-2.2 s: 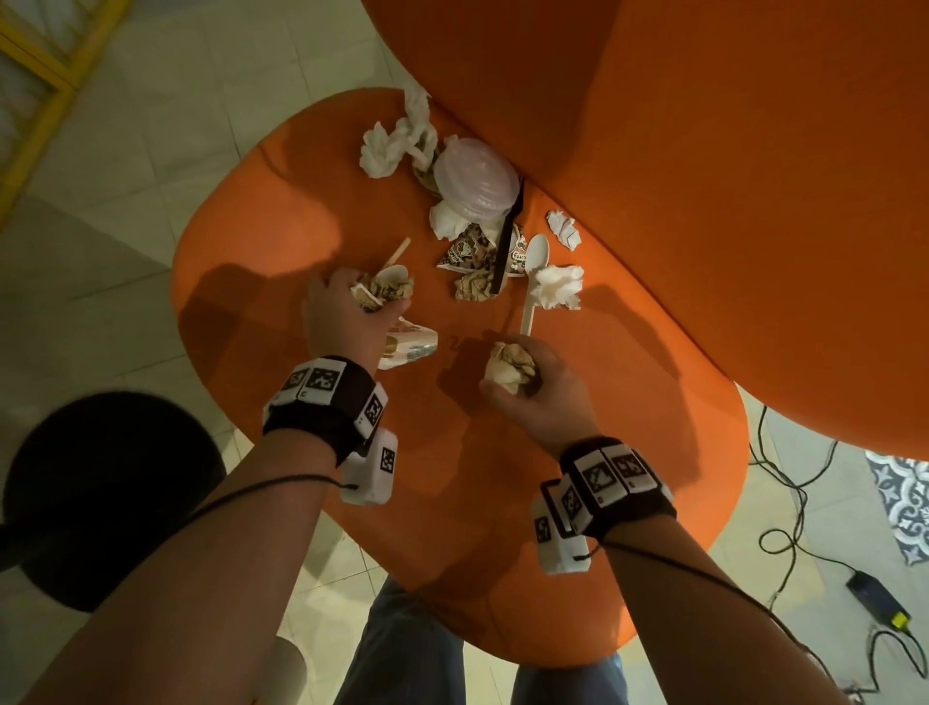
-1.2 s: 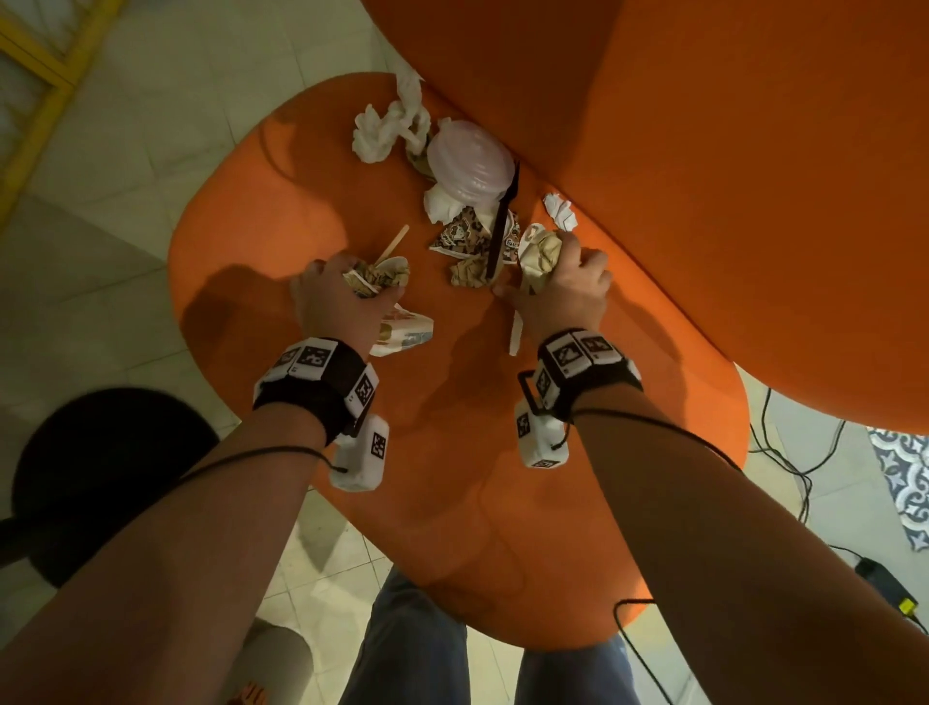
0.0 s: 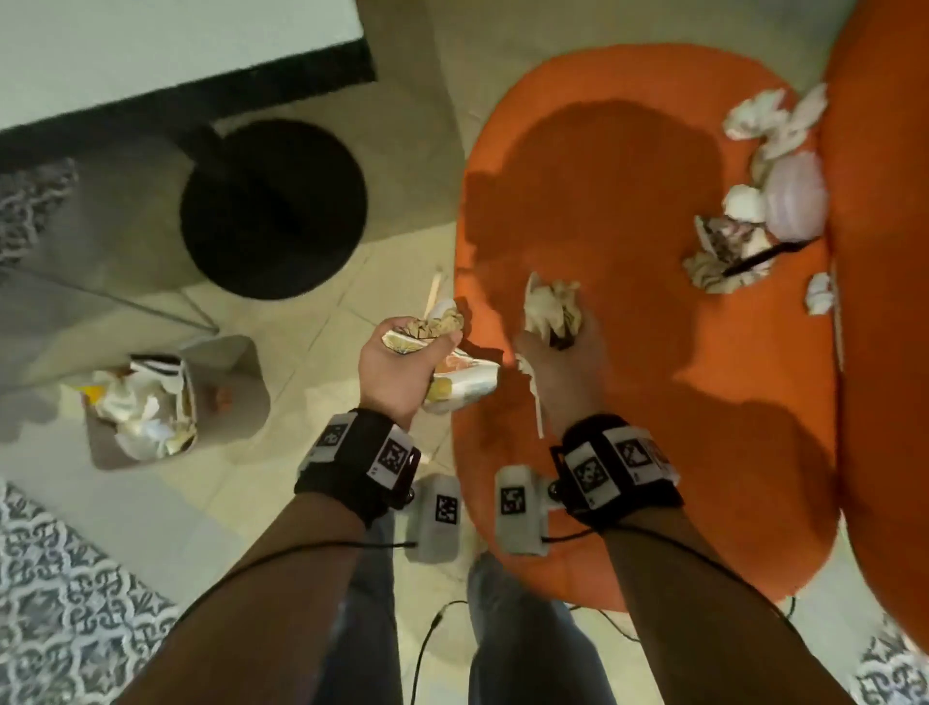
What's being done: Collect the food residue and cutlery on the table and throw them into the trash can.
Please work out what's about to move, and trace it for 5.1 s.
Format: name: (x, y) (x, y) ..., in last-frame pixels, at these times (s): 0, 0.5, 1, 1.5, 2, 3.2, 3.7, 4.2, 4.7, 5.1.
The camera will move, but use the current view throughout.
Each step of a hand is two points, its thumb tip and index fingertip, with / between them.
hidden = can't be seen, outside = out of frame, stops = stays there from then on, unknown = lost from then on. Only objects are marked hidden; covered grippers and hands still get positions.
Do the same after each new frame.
bunch of paper wrappers with wooden stick: (443, 356) (106, 474) (101, 450) (133, 437) (88, 444) (99, 447) (60, 463) (100, 445) hidden hidden
crumpled beige napkin: (553, 308) (146, 387) (135, 386) (143, 386) (130, 384) (140, 395) (140, 396) (139, 390) (146, 387) (148, 384)
white plastic spoon: (533, 381) (141, 444) (136, 421) hidden hidden hidden hidden hidden hidden hidden
left hand: (458, 334)/(428, 327) (94, 453)/(99, 463) (58, 454)/(70, 451) (102, 439)/(110, 443) (70, 440)/(70, 446) (57, 445)/(69, 450) (4, 465)/(21, 469) (76, 441)/(78, 433) (109, 440)/(114, 437) (121, 440)/(102, 434)
right hand: (513, 338)/(544, 298) (129, 423)/(143, 383) (116, 410)/(156, 392) (120, 404)/(164, 394) (104, 396)/(156, 374) (138, 412)/(151, 381) (140, 416)/(150, 382) (148, 432)/(150, 383) (155, 423)/(157, 387) (157, 424)/(164, 387)

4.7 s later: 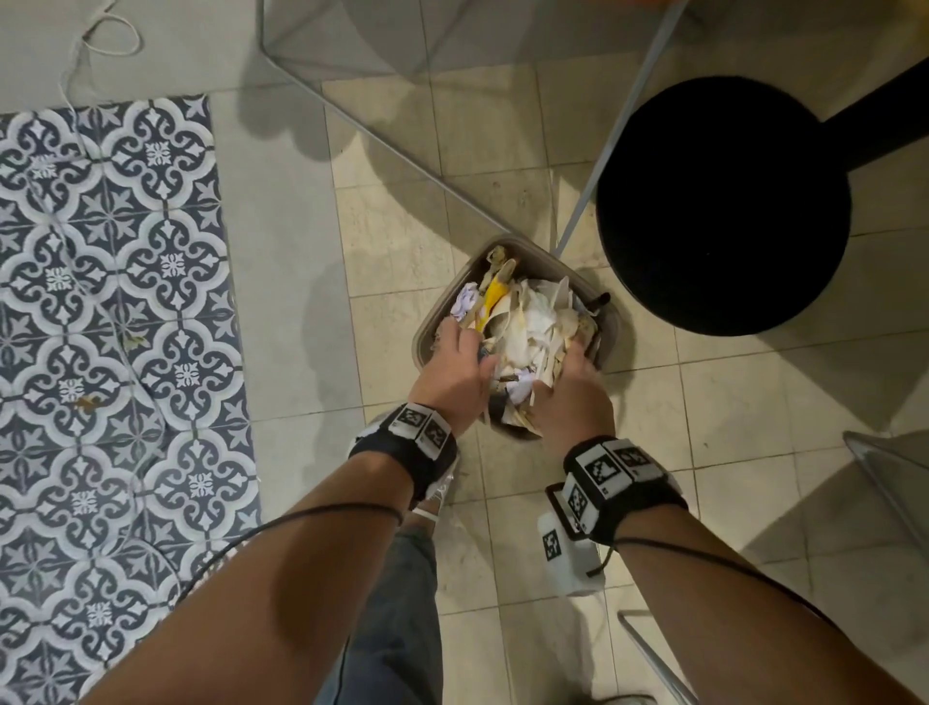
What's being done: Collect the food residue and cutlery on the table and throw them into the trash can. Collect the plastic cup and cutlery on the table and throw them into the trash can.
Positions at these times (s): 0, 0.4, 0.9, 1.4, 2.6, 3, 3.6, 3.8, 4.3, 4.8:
left hand: (490, 353)/(479, 340) (496, 363)/(472, 323) (812, 488)/(787, 471) outside outside outside outside outside outside outside
right hand: (538, 381)/(571, 340) (541, 385)/(577, 347) (855, 482)/(861, 447) outside outside outside outside outside outside outside

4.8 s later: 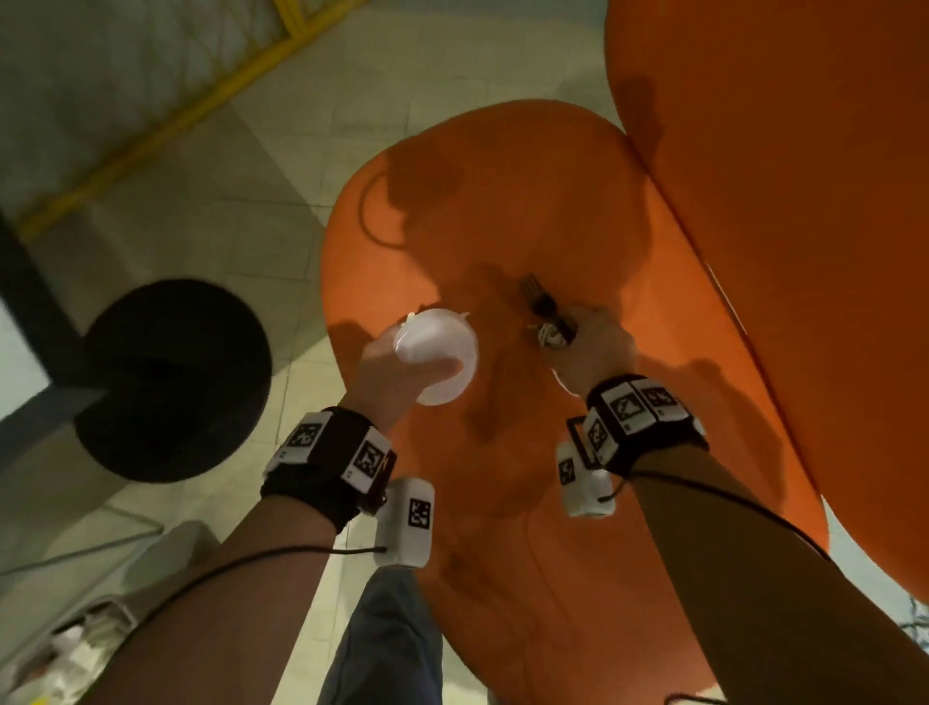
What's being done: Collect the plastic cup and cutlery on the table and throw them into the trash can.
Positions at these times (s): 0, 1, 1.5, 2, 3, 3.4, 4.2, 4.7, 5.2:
translucent plastic cup: (437, 355) outside outside outside hidden hidden outside outside outside
black plastic fork: (547, 308) outside outside outside outside stops
crushed brown patterned paper cup: (555, 343) outside (22, 703) (54, 700) (58, 693) stops
left hand: (460, 363)/(436, 331) outside outside outside outside outside outside outside unknown
right hand: (538, 336)/(553, 317) outside outside/(22, 673) outside/(52, 671) (76, 693)/(26, 662) outside/(42, 655) outside/(65, 670) outside unknown

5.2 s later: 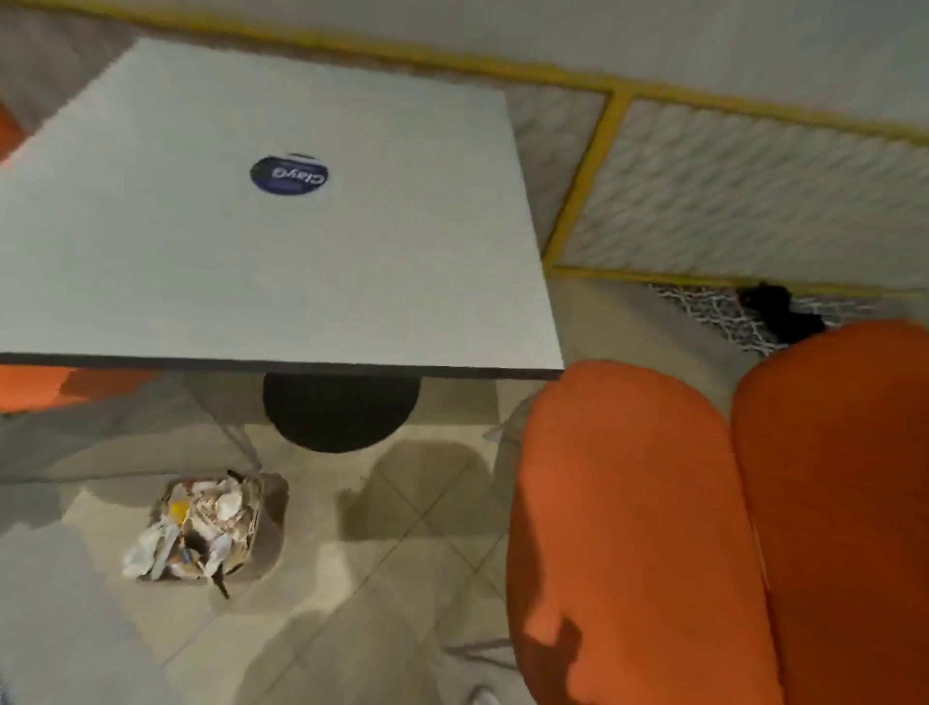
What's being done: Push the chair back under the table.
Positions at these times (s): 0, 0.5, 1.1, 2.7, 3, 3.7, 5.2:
orange padded chair: (668, 538) (668, 538) (668, 538) (668, 538) (668, 538) outside outside

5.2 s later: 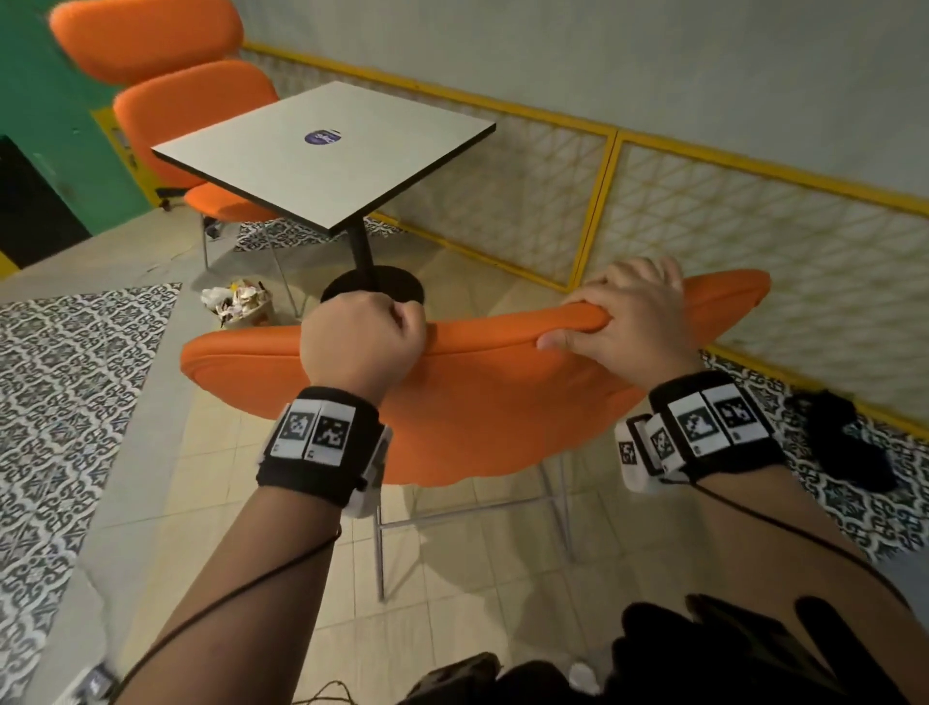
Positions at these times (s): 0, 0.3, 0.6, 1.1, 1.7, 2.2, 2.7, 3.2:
orange padded chair: (479, 392) (486, 335) (501, 288) (524, 236) (517, 192) (494, 169) (473, 159) (461, 155)
left hand: (399, 300)/(384, 340) (420, 238)/(407, 274) (450, 184)/(445, 216) (513, 131)/(508, 163) (523, 89)/(522, 116) (501, 64)/(497, 91) (474, 59)/(475, 81) (463, 53)/(463, 75)
right hand: (540, 336)/(563, 312) (544, 263)/(561, 255) (556, 206)/(566, 200) (595, 135)/(588, 142) (582, 85)/(565, 96) (551, 64)/(529, 79) (518, 59)/(502, 65) (503, 56)/(488, 63)

